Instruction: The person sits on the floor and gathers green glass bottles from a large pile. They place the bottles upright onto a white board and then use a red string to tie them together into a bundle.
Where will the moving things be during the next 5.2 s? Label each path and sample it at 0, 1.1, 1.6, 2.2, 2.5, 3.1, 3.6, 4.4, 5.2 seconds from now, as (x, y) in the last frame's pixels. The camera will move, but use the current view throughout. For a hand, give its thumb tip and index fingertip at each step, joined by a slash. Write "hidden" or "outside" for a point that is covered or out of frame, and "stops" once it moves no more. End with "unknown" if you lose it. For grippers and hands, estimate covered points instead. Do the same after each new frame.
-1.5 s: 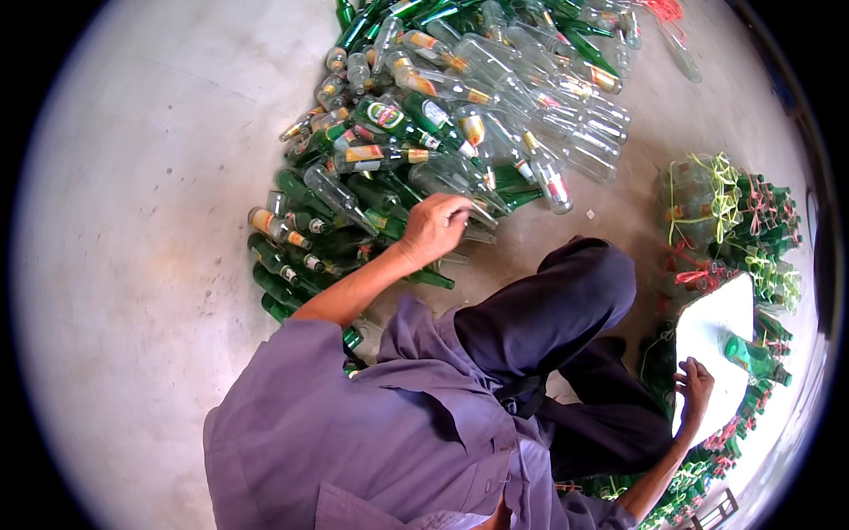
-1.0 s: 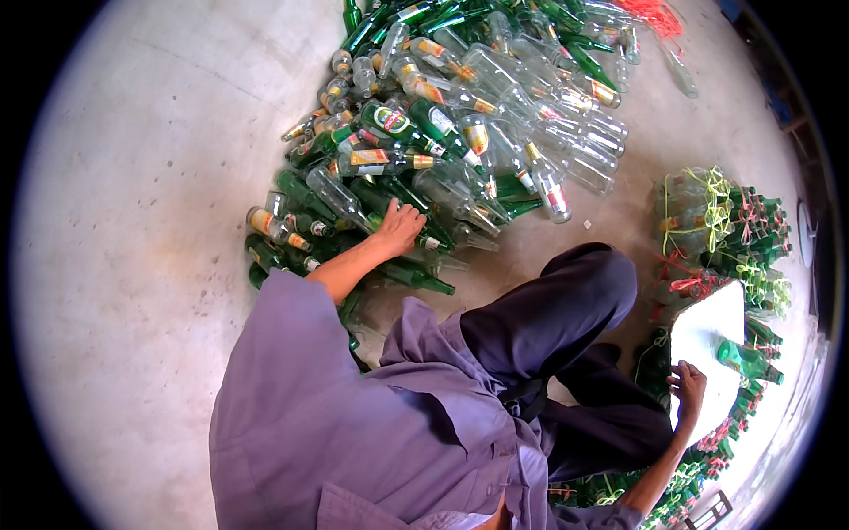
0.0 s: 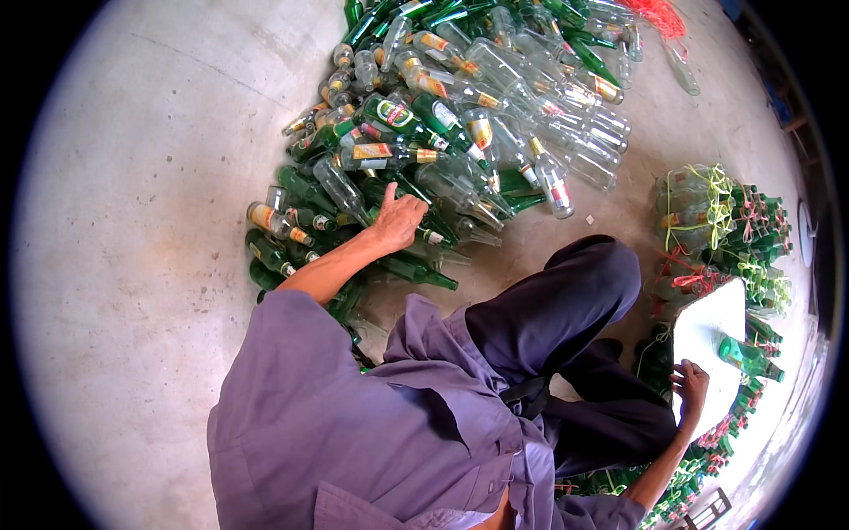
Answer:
green glass bottle: (385, 199) (612, 199) (737, 378) (738, 398) (740, 392) stops
left hand: (407, 220)/(422, 211) (613, 208)/(625, 195) (715, 374)/(743, 362) (659, 368)/(682, 360) (655, 375)/(679, 367) (655, 380)/(675, 368) (661, 377)/(670, 368) (434, 254)/(447, 242) (432, 251)/(441, 244)
right hand: (687, 359)/(680, 362) (683, 306)/(701, 284) (696, 343)/(709, 339) (745, 399)/(731, 412) (749, 392)/(734, 406) (736, 390)/(735, 396) (695, 378)/(690, 376) (681, 376)/(676, 377) (681, 378)/(676, 379)

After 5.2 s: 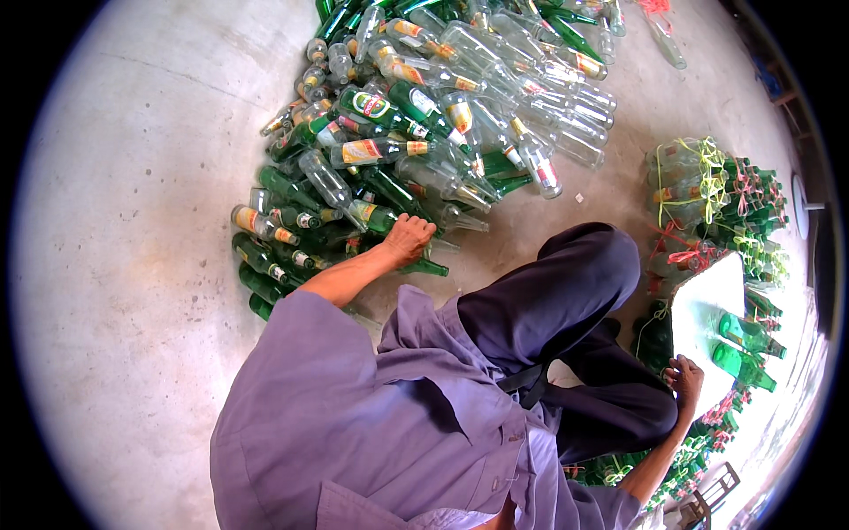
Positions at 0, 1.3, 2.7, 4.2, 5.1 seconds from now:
green bottle with yellowish label: (382, 220) (505, 145) (727, 402) (739, 397) (739, 397)
left hand: (420, 240)/(428, 233) (505, 153)/(511, 137) (485, 242)/(488, 239) (434, 281)/(444, 271) (443, 281)/(444, 276)
right hand: (681, 356)/(677, 357) (698, 329)/(698, 319) (738, 403)/(733, 409) (716, 372)/(713, 366) (697, 359)/(695, 353)

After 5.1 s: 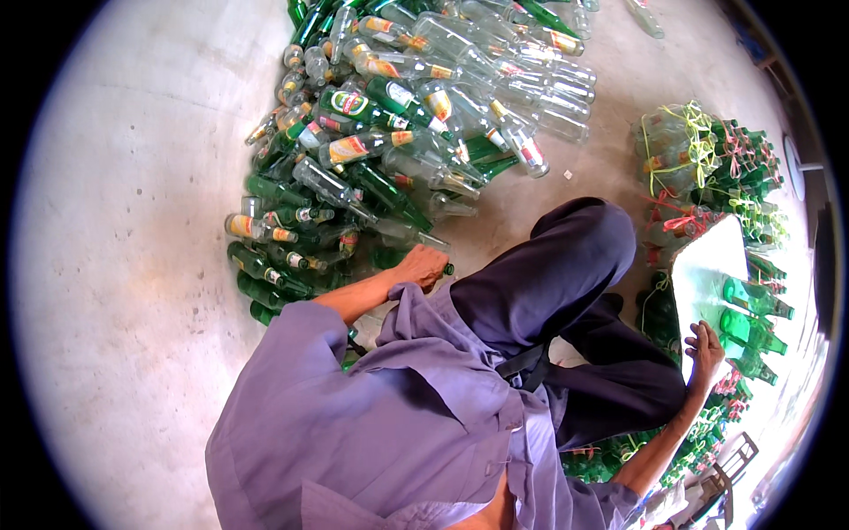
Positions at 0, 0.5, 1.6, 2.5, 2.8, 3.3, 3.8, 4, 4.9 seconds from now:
green glass bottle: (405, 261) (540, 190) (743, 330) (744, 310) stops
left hand: (437, 270)/(438, 265) (515, 201)/(517, 177) (659, 230)/(678, 209) (422, 272)/(422, 267) (422, 283)/(418, 280) (413, 282)/(414, 273) (396, 215)/(410, 200) (396, 207)/(406, 193) (393, 198)/(408, 178)
right hand: (703, 327)/(701, 320) (686, 294)/(687, 278) (728, 309)/(729, 315) (752, 303)/(749, 319) (751, 310)/(744, 327) (733, 334)/(729, 341) (712, 337)/(707, 338) (706, 337)/(702, 338) (700, 332)/(696, 331)

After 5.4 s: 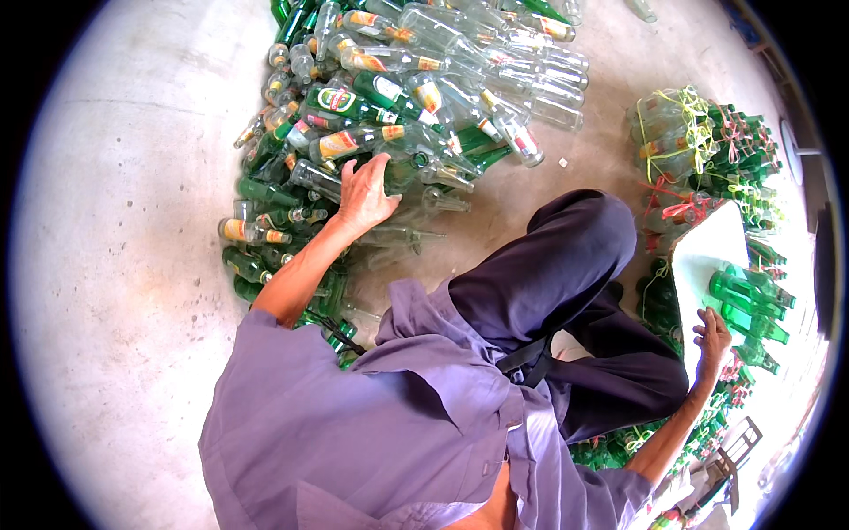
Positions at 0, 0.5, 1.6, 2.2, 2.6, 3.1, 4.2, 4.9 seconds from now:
dark green glass bottle: (391, 175) (618, 175) (741, 337) (735, 328) stops
left hand: (398, 196)/(389, 155) (599, 185)/(627, 135) (467, 226)/(473, 209) (428, 274)/(426, 270) (419, 286)/(420, 278) (409, 285)/(405, 281) (424, 138)/(435, 128) (429, 129)/(439, 123)
right hand: (710, 311)/(707, 308) (663, 256)/(702, 214) (754, 342)/(749, 347) (754, 339)/(755, 339) (754, 343)/(751, 345) (703, 327)/(698, 326) (695, 335)/(689, 336) (693, 331)/(686, 331)

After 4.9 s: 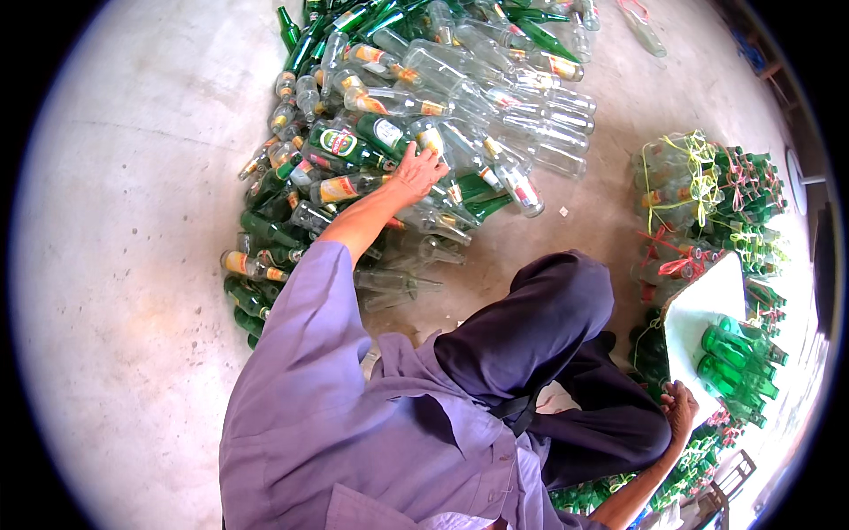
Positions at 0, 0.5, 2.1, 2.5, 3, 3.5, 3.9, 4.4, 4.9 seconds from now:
green bottle with white label: (393, 138) (405, 133) (725, 358) (720, 419) (712, 419) (716, 410) stops
left hand: (429, 176)/(440, 170) (418, 142)/(432, 128) (711, 359)/(734, 347) (700, 404)/(723, 397) (670, 332)/(684, 323) (663, 336)/(675, 330) (670, 336)/(679, 329) (468, 181)/(472, 172) (370, 163)/(381, 150)
right hand: (682, 383)/(675, 382) (685, 378)/(678, 377) (685, 353)/(713, 335) (693, 389)/(705, 389) (722, 420)/(721, 420) (729, 413)/(730, 413) (695, 416)/(694, 413) (676, 396)/(672, 390) (682, 397)/(676, 394)

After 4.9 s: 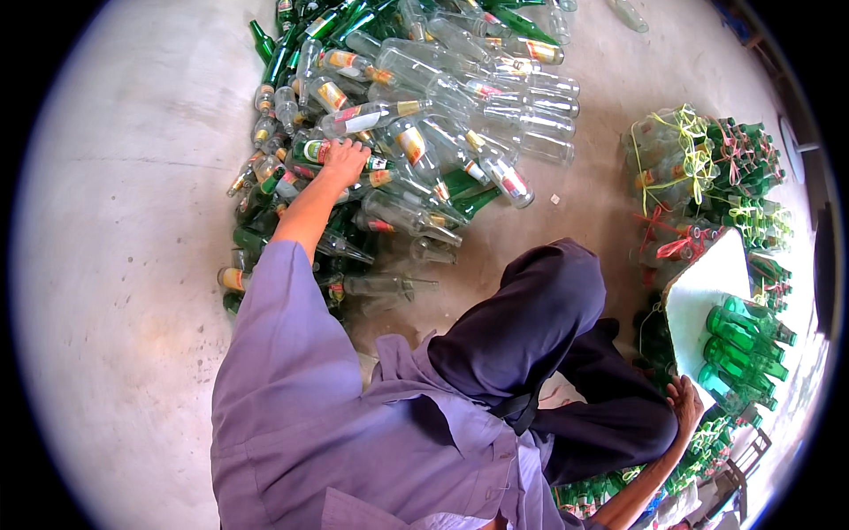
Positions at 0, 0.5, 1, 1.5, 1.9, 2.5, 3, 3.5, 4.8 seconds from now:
green bottle with round red-green logo: (332, 155) (328, 157) (314, 151) (353, 110) (682, 259) (722, 357) (728, 352) (720, 340) (731, 344)
left hand: (354, 170)/(363, 155) (354, 163)/(361, 152) (332, 159)/(330, 132) (372, 134)/(355, 102) (647, 254)/(685, 234) (659, 323)/(687, 302) (654, 320)/(671, 308) (659, 330)/(670, 311) (297, 178)/(280, 159)
right hand: (690, 381)/(683, 377) (693, 372)/(685, 368) (697, 366)/(689, 361) (696, 360)/(694, 353) (678, 327)/(711, 298) (745, 357)/(738, 356) (753, 354)/(747, 353) (737, 358)/(742, 355) (688, 359)/(683, 360)

